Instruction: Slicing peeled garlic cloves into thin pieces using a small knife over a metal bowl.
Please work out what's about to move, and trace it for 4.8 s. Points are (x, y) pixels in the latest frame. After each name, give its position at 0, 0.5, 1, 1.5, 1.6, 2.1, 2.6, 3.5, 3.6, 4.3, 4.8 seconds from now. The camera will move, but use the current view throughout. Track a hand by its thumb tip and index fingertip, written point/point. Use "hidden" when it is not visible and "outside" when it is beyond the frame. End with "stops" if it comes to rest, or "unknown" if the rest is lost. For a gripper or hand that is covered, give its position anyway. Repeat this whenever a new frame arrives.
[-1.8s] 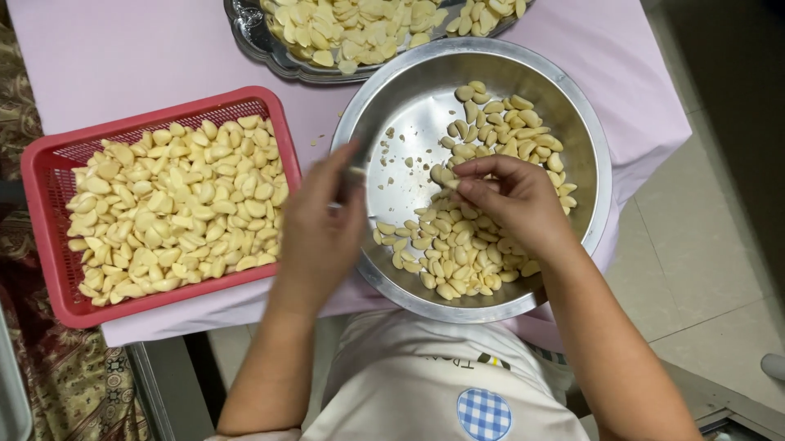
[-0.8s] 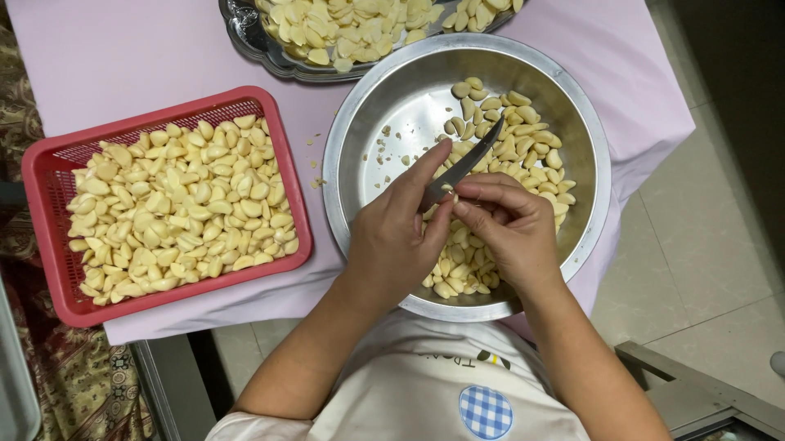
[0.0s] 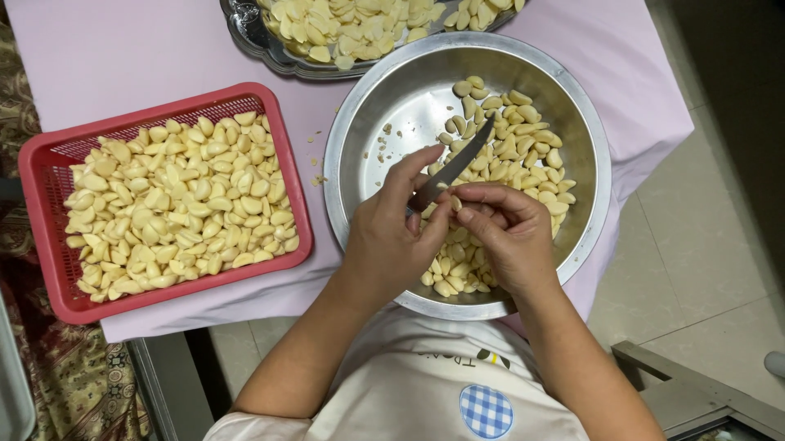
small knife with green handle: (432, 187) (465, 207) (468, 212) (464, 209) (454, 204) (402, 169) (441, 148) (403, 180) (405, 187) (409, 204) (441, 202)
peeled garlic clove: (453, 201) (478, 189) (478, 186) (476, 189) (479, 198) (441, 200) hidden hidden hidden hidden hidden
few peeled garlic cloves: hidden hidden hidden hidden hidden hidden hidden (494, 221) (496, 217) (501, 212) (511, 218)
left hand: (440, 212)/(437, 151) (452, 227)/(472, 188) (456, 227)/(477, 192) (450, 222)/(475, 194) (444, 211)/(470, 181) (398, 179)/(414, 146) (403, 195)/(408, 184) (408, 190)/(408, 164) (413, 195)/(413, 167) (427, 202)/(434, 170) (434, 212)/(444, 183)
right hand: (456, 209)/(461, 189) (483, 198)/(490, 179) (476, 202)/(494, 176) (477, 202)/(496, 177) (480, 202)/(497, 178) (446, 203)/(449, 190) (367, 200)/(354, 182) (493, 236)/(488, 209) (506, 228)/(492, 202) (521, 212)/(498, 187) (526, 216)/(507, 188)

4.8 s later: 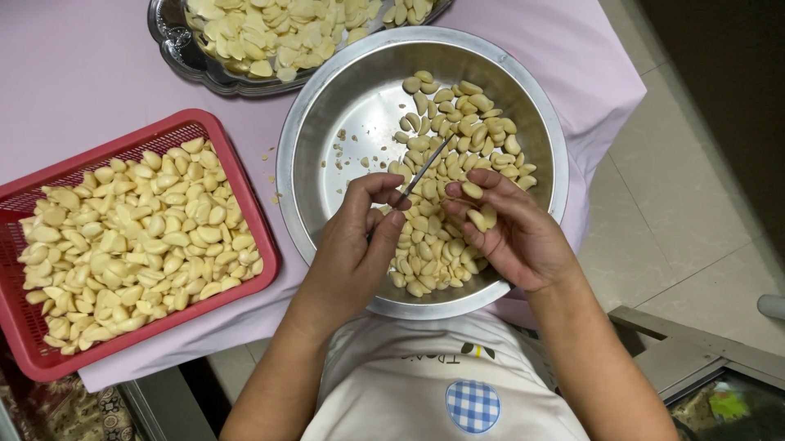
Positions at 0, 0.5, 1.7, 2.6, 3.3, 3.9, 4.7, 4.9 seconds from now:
small knife with green handle: (399, 202) (421, 204) (422, 208) (428, 225) (230, 225) (312, 234) (385, 229) (392, 211)
few peeled garlic cloves: (478, 206) (475, 207) (479, 218) (452, 216) (321, 189) hidden hidden hidden
left hand: (392, 214)/(399, 182) (405, 220)/(417, 199) (410, 224)/(415, 191) (457, 237)/(431, 171) (266, 219)/(178, 174) (348, 212)/(305, 150) (399, 228)/(384, 164) (412, 225)/(416, 180)
right hand: (492, 202)/(470, 176) (476, 212)/(472, 189) (470, 249)/(484, 188) (526, 197)/(447, 170) (330, 166)/(301, 147) (421, 242)/(420, 229) (490, 183)/(446, 176) (488, 188)/(444, 182)

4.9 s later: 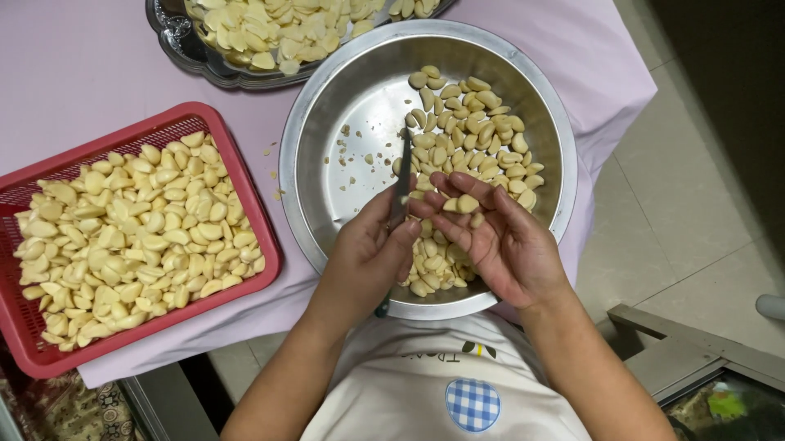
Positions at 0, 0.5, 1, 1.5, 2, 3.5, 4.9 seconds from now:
small knife with green handle: (397, 211) (424, 207) (429, 215) (299, 225) (219, 212) (444, 233) (430, 225)
few peeled garlic cloves: (465, 208) (455, 213) (459, 220) (378, 224) hidden hidden hidden
left hand: (418, 226)/(422, 179) (435, 224)/(438, 174) (439, 221)/(442, 176) (311, 206)/(300, 162) (261, 215)/(231, 171) (453, 237)/(468, 203) (435, 227)/(446, 207)
right hand: (496, 188)/(451, 181) (462, 215)/(445, 179) (448, 227)/(448, 217) (376, 223)/(364, 202) (381, 160)/(364, 128) (465, 218)/(472, 192) (450, 219)/(453, 200)

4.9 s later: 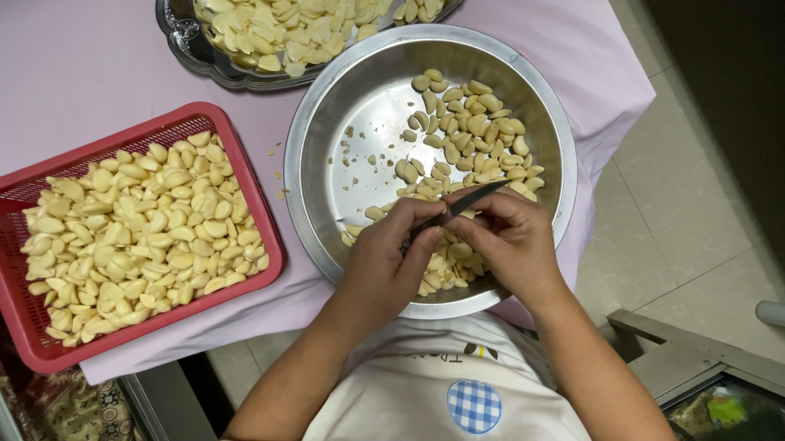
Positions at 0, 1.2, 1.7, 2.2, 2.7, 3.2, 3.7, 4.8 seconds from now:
small knife with green handle: (427, 225) (361, 184) (365, 199) (247, 213) (311, 204) (309, 205) (305, 203) (314, 203)
few peeled garlic cloves: hidden hidden hidden hidden hidden hidden (374, 216) (392, 236)
left hand: (431, 227)/(443, 207) (364, 185)/(372, 161) (371, 200)/(371, 156) (254, 234)/(191, 172) (323, 214)/(285, 160) (319, 215)/(284, 160) (315, 213)/(279, 157) (322, 212)/(289, 156)
right hand: (447, 221)/(450, 201) (482, 234)/(473, 181) (479, 227)/(466, 170) (244, 163)/(212, 130) (384, 227)/(372, 213) (361, 222)/(363, 222) (379, 206)/(374, 205) (378, 259)/(365, 235)

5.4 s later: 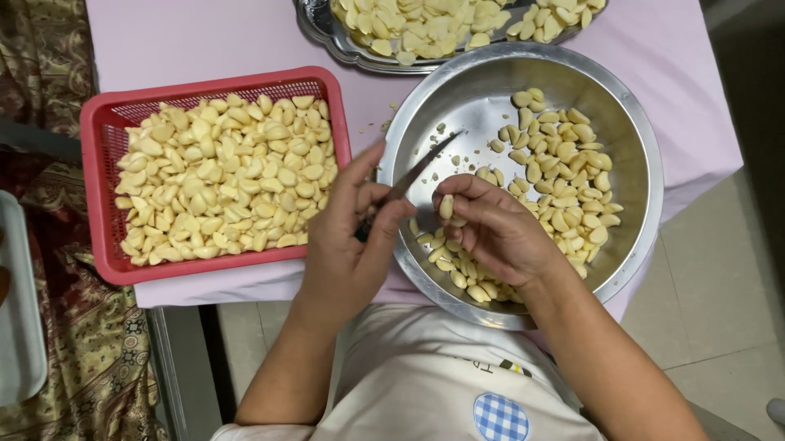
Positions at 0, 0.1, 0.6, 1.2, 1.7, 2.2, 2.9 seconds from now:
small knife with green handle: (392, 196) (407, 207) (431, 225) (444, 212) (441, 224) (450, 214) (346, 193)
few peeled garlic cloves: (448, 209) (452, 209) (462, 203) (480, 207) (471, 201) (487, 209) (360, 186)
left hand: (402, 207)/(382, 147) (417, 219)/(410, 166) (439, 234)/(448, 204) (441, 218)/(459, 194) (446, 231)/(465, 197) (448, 220)/(467, 196) (352, 219)/(346, 174)
right hand: (453, 207)/(442, 192) (460, 208)/(448, 189) (466, 208)/(459, 188) (473, 206)/(474, 177) (477, 209)/(477, 178) (476, 209)/(483, 171) (363, 163)/(337, 145)

